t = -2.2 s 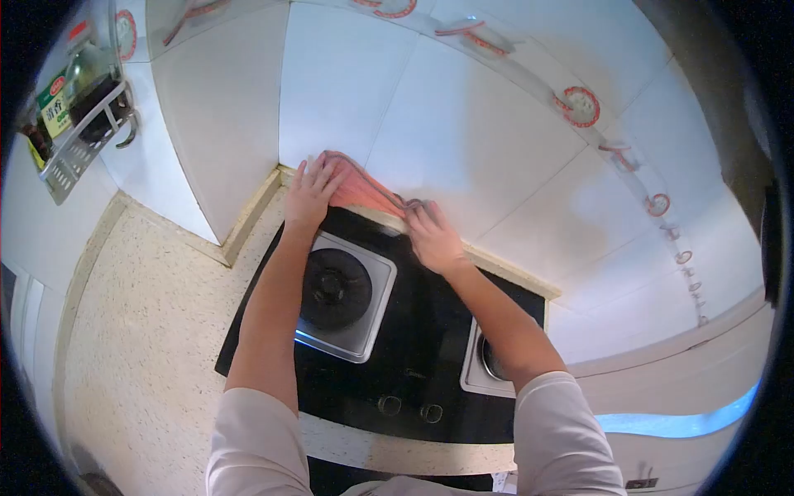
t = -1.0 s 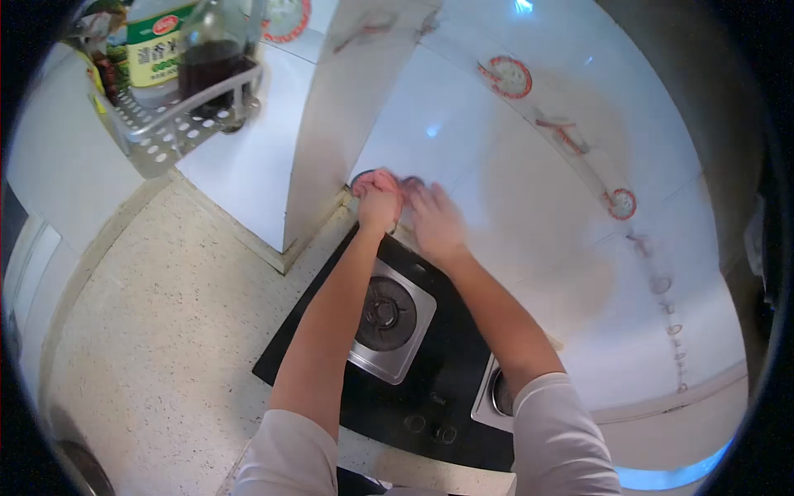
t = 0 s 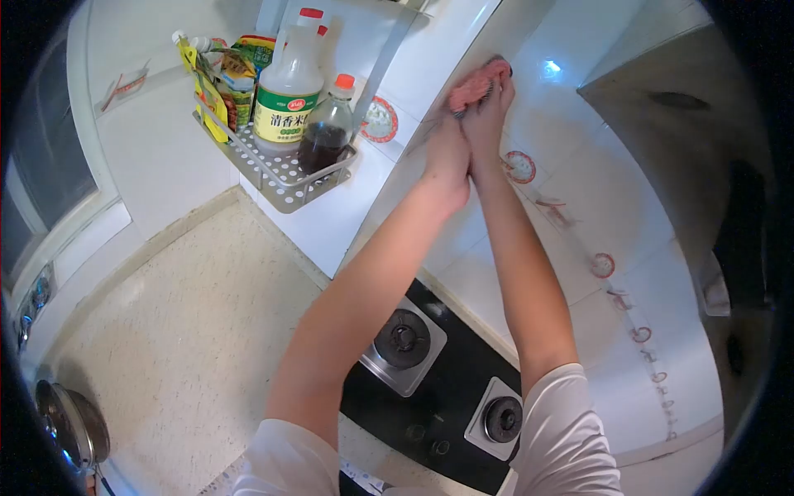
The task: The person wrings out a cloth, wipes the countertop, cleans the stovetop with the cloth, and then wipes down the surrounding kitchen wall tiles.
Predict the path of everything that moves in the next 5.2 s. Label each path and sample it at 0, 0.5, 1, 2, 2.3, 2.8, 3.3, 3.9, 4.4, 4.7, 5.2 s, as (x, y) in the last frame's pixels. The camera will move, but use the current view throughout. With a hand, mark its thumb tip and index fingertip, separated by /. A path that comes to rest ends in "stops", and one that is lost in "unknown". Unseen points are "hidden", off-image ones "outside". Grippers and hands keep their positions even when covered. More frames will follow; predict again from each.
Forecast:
orange cloth with gray edging: (478, 86) (408, 182) (363, 255) (349, 252) (342, 274) (395, 348) (533, 493) outside outside outside (664, 455)
left hand: (453, 105)/(470, 102) (389, 202)/(406, 196) (355, 260)/(366, 258) (336, 259)/(351, 261) (336, 280)/(347, 279) (366, 323)/(382, 328) (547, 494)/(551, 458) outside outside/(652, 494) (654, 489)/(657, 481) (672, 453)/(675, 450)
right hand: (467, 91)/(484, 68) (398, 190)/(421, 166) (355, 259)/(357, 251) (339, 257)/(360, 246) (338, 276)/(347, 271) (414, 335)/(414, 320) outside/(516, 492) outside outside unknown

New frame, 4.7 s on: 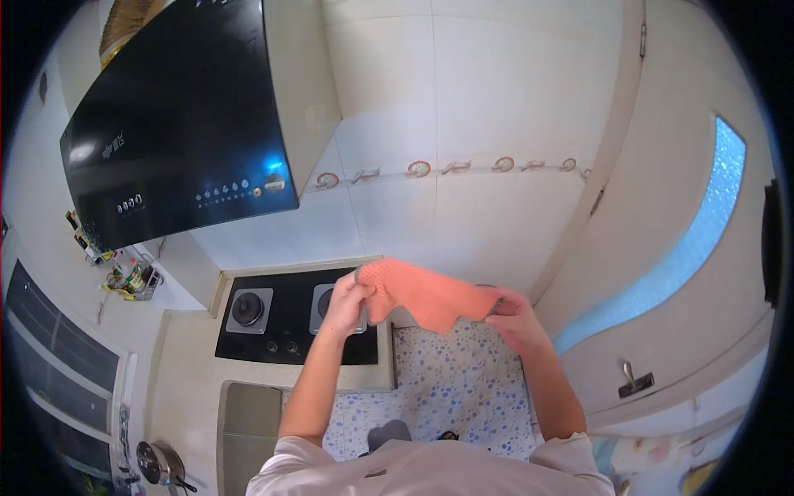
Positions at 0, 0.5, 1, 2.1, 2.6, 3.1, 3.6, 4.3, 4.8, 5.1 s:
orange cloth with gray edging: (424, 295) (404, 234) (414, 190) (382, 106) outside (391, 81) (381, 19) (387, 91) outside (407, 59)
left hand: (369, 283)/(382, 271) (389, 230)/(391, 223) (372, 181)/(373, 178) (377, 116)/(358, 100) (357, 6)/outside (392, 94)/(375, 77) (374, 26)/(359, 8) (392, 107)/(379, 90) outside (406, 75)/(397, 57)
right hand: (486, 318)/(483, 294) (445, 243)/(437, 229) (457, 180)/(452, 177) (392, 123)/(391, 101) (368, 9)/outside (401, 93)/(403, 78) (395, 33)/(396, 14) (399, 104)/(398, 89) outside (414, 74)/(417, 59)

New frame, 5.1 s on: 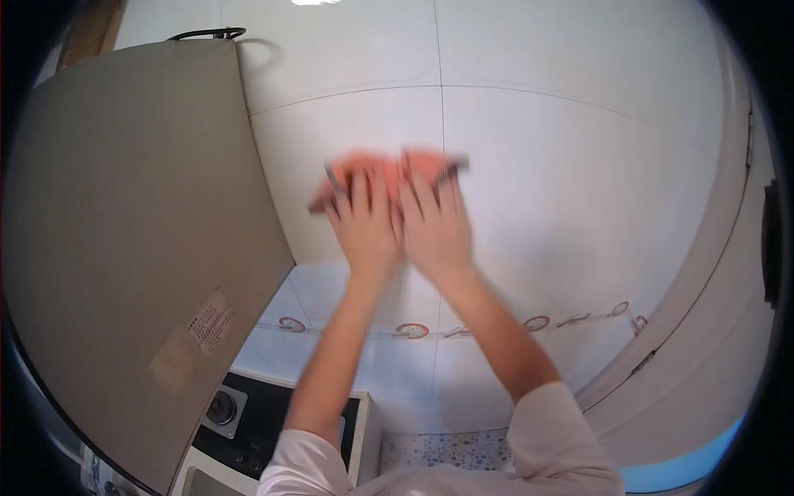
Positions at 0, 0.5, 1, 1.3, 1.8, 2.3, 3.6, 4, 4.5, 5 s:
orange cloth with gray edging: (392, 175) (422, 86) (432, 123) (439, 324) (452, 12) (483, 294) (444, 240) outside (422, 268) outside
left hand: (392, 202)/(377, 170) (429, 112)/(417, 72) (434, 151)/(421, 114) (443, 343)/(436, 322) (464, 2)/outside (477, 319)/(479, 296) (445, 271)/(434, 234) outside (428, 296)/(422, 268) (310, 5)/outside
right hand: (402, 208)/(408, 179) (439, 119)/(441, 88) (445, 156)/(449, 124) (448, 341)/(449, 324) (480, 5)/outside (487, 304)/(498, 288) (461, 272)/(461, 240) outside (433, 296)/(436, 269) outside

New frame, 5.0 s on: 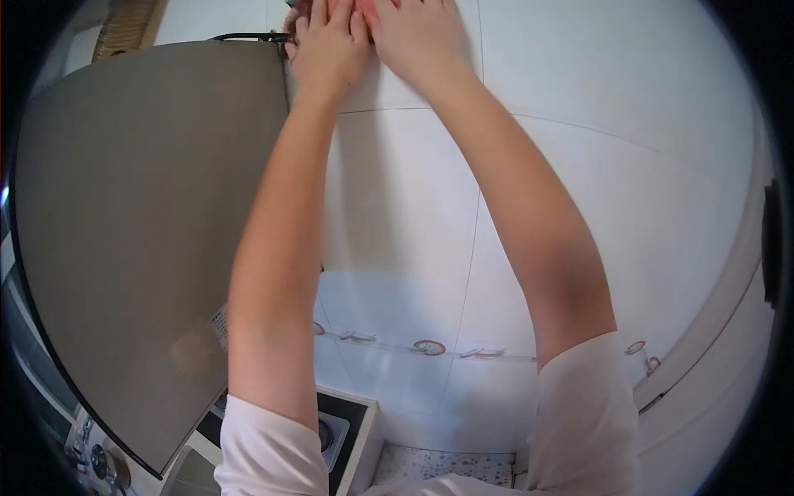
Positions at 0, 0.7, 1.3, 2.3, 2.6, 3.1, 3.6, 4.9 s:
orange cloth with gray edging: (361, 7) (435, 353) hidden (586, 270) (588, 290) (588, 317) (660, 212) (714, 145)
left hand: (361, 16)/outside (439, 370)/(436, 349) (560, 43)/(543, 17) (585, 292)/(592, 263) (653, 74)/(643, 41) (584, 335)/(589, 316) (653, 232)/(667, 207) (715, 170)/(718, 147)
right hand: (379, 5)/outside (442, 378)/(444, 358) (584, 54)/(599, 17) (585, 293)/(606, 268) (660, 76)/(669, 55) (592, 336)/(601, 319) (658, 237)/(677, 216) (714, 164)/(723, 147)

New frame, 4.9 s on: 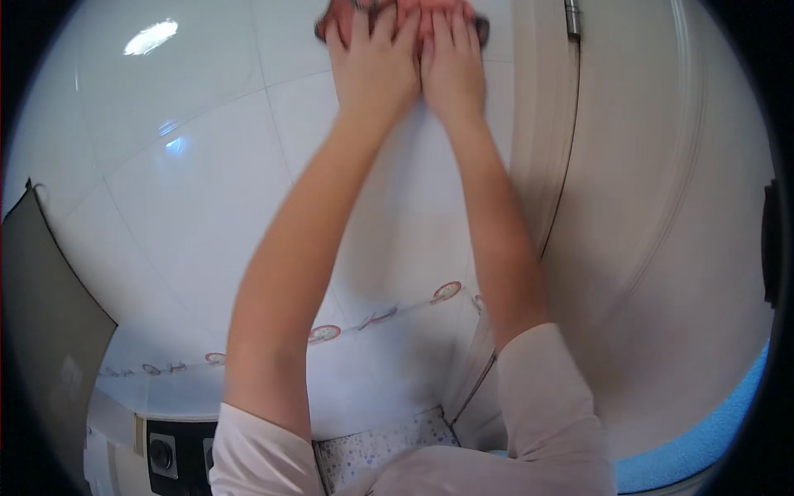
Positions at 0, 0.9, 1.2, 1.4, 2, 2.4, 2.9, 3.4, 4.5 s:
orange cloth with gray edging: (407, 15) (439, 261) outside (383, 10) (389, 278) (311, 7) (383, 289) (423, 120) (329, 238)
left hand: (417, 45)/(413, 13) (441, 287)/(445, 262) outside outside (388, 303)/(381, 278) outside (388, 310)/(382, 287) (425, 153)/(432, 114) (327, 264)/(317, 240)
right hand: (427, 38)/(436, 9) (443, 276)/(457, 256) outside outside (394, 293)/(399, 272) outside (391, 304)/(394, 287) (438, 140)/(453, 109) (329, 256)/(345, 224)

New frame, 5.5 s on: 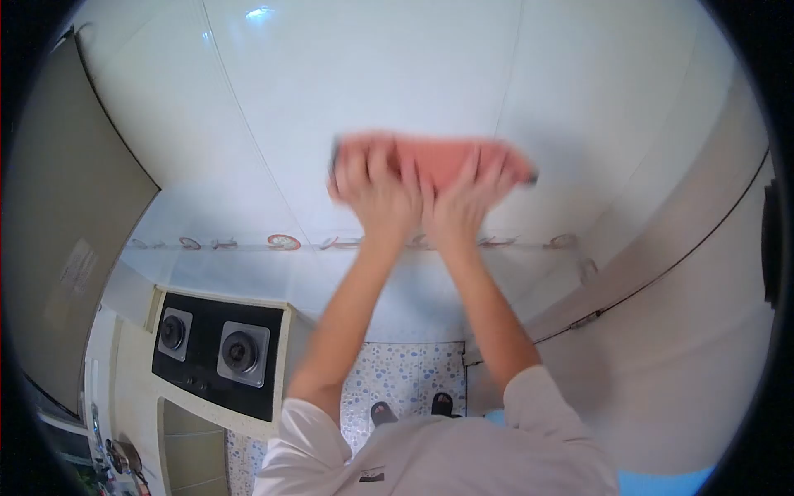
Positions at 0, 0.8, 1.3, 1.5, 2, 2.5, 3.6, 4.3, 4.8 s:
orange cloth with gray edging: (432, 161) (390, 271) (279, 22) (244, 14) (327, 248) (193, 116) (208, 199) (187, 235) (333, 229)
left hand: (406, 159)/(382, 139) (377, 271)/(347, 258) (260, 29)/(199, 9) outside (314, 248)/(279, 235) (182, 120)/(149, 108) (216, 206)/(191, 186) (202, 239)/(180, 228) (337, 253)/(333, 224)
right hand: (417, 177)/(474, 147) (387, 281)/(414, 261) (273, 47)/outside outside (323, 258)/(343, 234) (190, 134)/(197, 87) (215, 216)/(204, 195) (197, 252)/(189, 234) (334, 255)/(337, 231)

